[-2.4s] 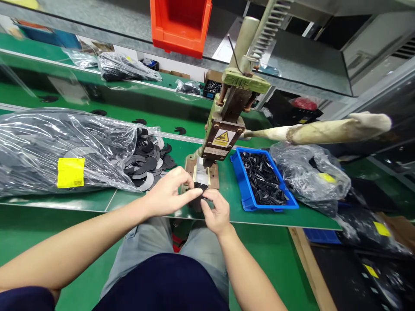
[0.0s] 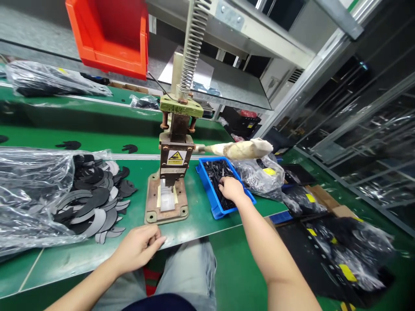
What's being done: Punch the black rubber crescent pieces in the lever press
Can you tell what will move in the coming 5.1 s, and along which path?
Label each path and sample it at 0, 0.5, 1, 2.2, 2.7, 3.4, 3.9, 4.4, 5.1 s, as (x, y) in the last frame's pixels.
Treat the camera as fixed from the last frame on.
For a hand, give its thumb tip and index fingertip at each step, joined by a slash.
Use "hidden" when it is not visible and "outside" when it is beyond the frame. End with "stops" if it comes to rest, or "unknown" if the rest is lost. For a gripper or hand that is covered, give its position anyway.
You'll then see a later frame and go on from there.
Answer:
tape-wrapped press lever: (239, 150) (239, 150) (239, 150) (235, 149) (208, 185) stops
small black clip: (220, 182) (212, 196) (171, 219) (164, 188) (166, 186) stops
black rubber crescent piece: hidden hidden hidden hidden hidden (131, 179) (145, 187) (158, 188) (162, 184)
left hand: (163, 238)/(155, 245) (165, 233)/(165, 230) (166, 223)/(169, 220) (160, 190)/(162, 191) (162, 190)/(165, 191) (124, 185)/(135, 180) (143, 192)/(143, 192) (162, 183)/(156, 186) (167, 189)/(164, 187)
right hand: (216, 185)/(219, 182) (213, 191)/(213, 188) (178, 216)/(175, 215) (254, 163)/(247, 131) (201, 211)/(206, 220) stops

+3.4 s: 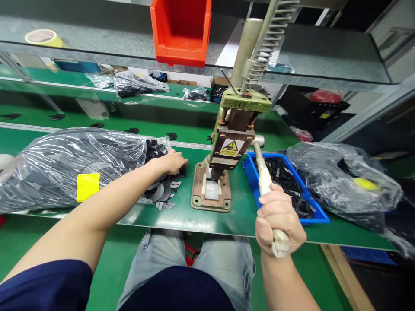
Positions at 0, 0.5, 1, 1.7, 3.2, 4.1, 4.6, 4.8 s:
tape-wrapped press lever: (267, 186) (267, 185) (267, 186) (267, 185) (266, 183) (264, 184) (322, 154) (344, 142)
small black clip: (213, 179) (213, 179) (213, 179) (213, 179) (213, 179) (213, 179) (213, 179) (208, 186)
black rubber crescent piece: (182, 167) (194, 176) (205, 179) (210, 175) (211, 182) (211, 182) (211, 182) (208, 188)
black rubber crescent piece: hidden hidden hidden hidden (187, 166) (204, 177) (203, 179) (200, 185)
left hand: (177, 171)/(185, 168) (191, 180)/(191, 180) (209, 175)/(203, 177) (213, 181)/(210, 179) (193, 174)/(188, 168) (209, 179)/(203, 177) (210, 178)/(201, 179) (206, 183)/(195, 185)
right hand: (257, 215)/(261, 225) (259, 217)/(263, 226) (258, 216)/(262, 227) (258, 216)/(263, 226) (258, 214)/(261, 224) (261, 213)/(264, 225) (301, 176)/(353, 142) (247, 180)/(258, 166)

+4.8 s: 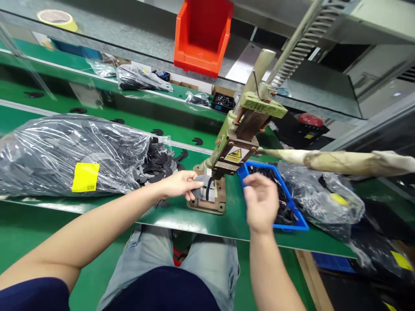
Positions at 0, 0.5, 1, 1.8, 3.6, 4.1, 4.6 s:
small black clip: (209, 187) (218, 209) (213, 209) (216, 212) hidden hidden hidden
black rubber crescent piece: (208, 189) (214, 208) (208, 205) (212, 204) hidden hidden hidden
black rubber crescent piece: (200, 186) (204, 203) (206, 210) (208, 207) hidden hidden hidden
small black clip: hidden hidden hidden hidden hidden (265, 192) (279, 188)
left hand: (207, 184)/(195, 185) (218, 203)/(204, 204) (212, 202)/(202, 196) (211, 208)/(205, 209) (206, 231)/(198, 234) stops
right hand: (246, 185)/(257, 173) (209, 206)/(209, 207) (212, 212)/(208, 208) (214, 214)/(211, 212) unknown

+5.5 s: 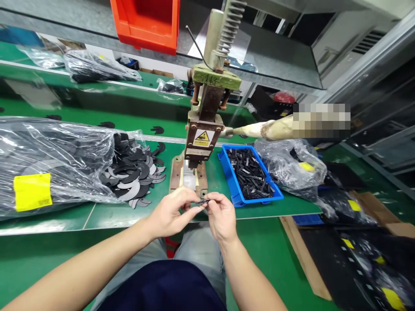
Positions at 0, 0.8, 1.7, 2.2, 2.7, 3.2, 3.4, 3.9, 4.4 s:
tape-wrapped press lever: (285, 128) (253, 160) (236, 167) stops
small black clip: (202, 203) (189, 172) (191, 169) stops
black rubber crescent piece: hidden hidden (166, 147) (171, 148) (183, 166) (185, 168) (185, 170) (189, 172) (189, 172)
left hand: (198, 211)/(201, 204) (182, 174)/(188, 173) (172, 149)/(166, 141) (177, 153)/(171, 153) (188, 167)/(179, 166) (191, 170)/(181, 170) (190, 171)/(184, 170) (173, 163)/(173, 164) (162, 154)/(160, 151)
right hand: (208, 201)/(207, 198) (256, 177)/(254, 177) (230, 199)/(230, 205) stops

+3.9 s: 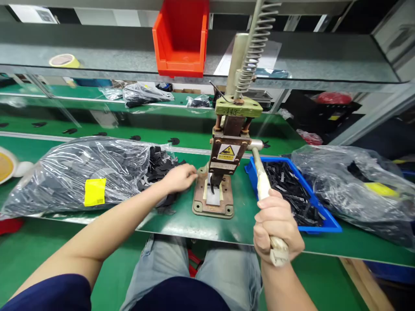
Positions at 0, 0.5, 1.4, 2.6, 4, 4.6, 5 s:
tape-wrapped press lever: (265, 188) (265, 187) (264, 187) (262, 185) (331, 147) stops
small black clip: (215, 183) (215, 183) (215, 183) (215, 183) (215, 209) (217, 215) (230, 219)
black rubber crescent piece: (212, 187) (212, 187) (212, 187) (212, 187) (209, 209) (211, 218) (225, 221)
black rubber crescent piece: hidden (183, 164) (197, 179) (205, 181) (197, 206) (207, 216) (219, 221)
left hand: (197, 176)/(197, 177) (187, 167)/(185, 163) (200, 185)/(195, 181) (210, 184)/(202, 184) (206, 204)/(196, 208) (212, 208)/(203, 208) (215, 218)/(210, 224)
right hand: (258, 224)/(259, 231) (257, 224)/(260, 230) (257, 224)/(259, 231) (256, 225)/(259, 231) (209, 214)/(207, 209) (216, 221)/(213, 217) (234, 217)/(232, 216)

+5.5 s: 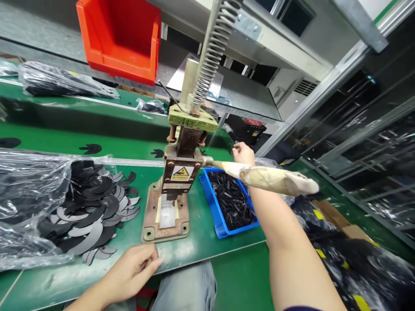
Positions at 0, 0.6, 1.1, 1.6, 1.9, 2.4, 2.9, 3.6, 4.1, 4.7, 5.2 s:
tape-wrapped press lever: (265, 177) (265, 177) (265, 177) (265, 177) (265, 177) (265, 177) (265, 177) (223, 204) (214, 203) stops
small black clip: hidden hidden (232, 199) (235, 209) (191, 265) (169, 278) (156, 248) (162, 209) (166, 206) stops
black rubber crescent piece: hidden hidden hidden hidden hidden hidden hidden hidden (128, 175) (134, 176) (143, 165)
left hand: (161, 258)/(150, 269) (161, 259)/(151, 269) (161, 262)/(152, 270) (162, 257)/(153, 266) (179, 255)/(182, 241) (175, 248)/(172, 250) (166, 231)/(165, 224) (160, 205)/(166, 205) (129, 174)/(127, 169) (137, 183)/(133, 173) (147, 173)/(140, 174)
right hand: (232, 147)/(234, 147) (225, 194)/(228, 190) (224, 196)/(227, 194) (236, 202)/(235, 195) (199, 234)/(200, 229) (183, 248)/(179, 246) (201, 226)/(197, 216) (225, 239)/(227, 250) (209, 246)/(211, 256) stops

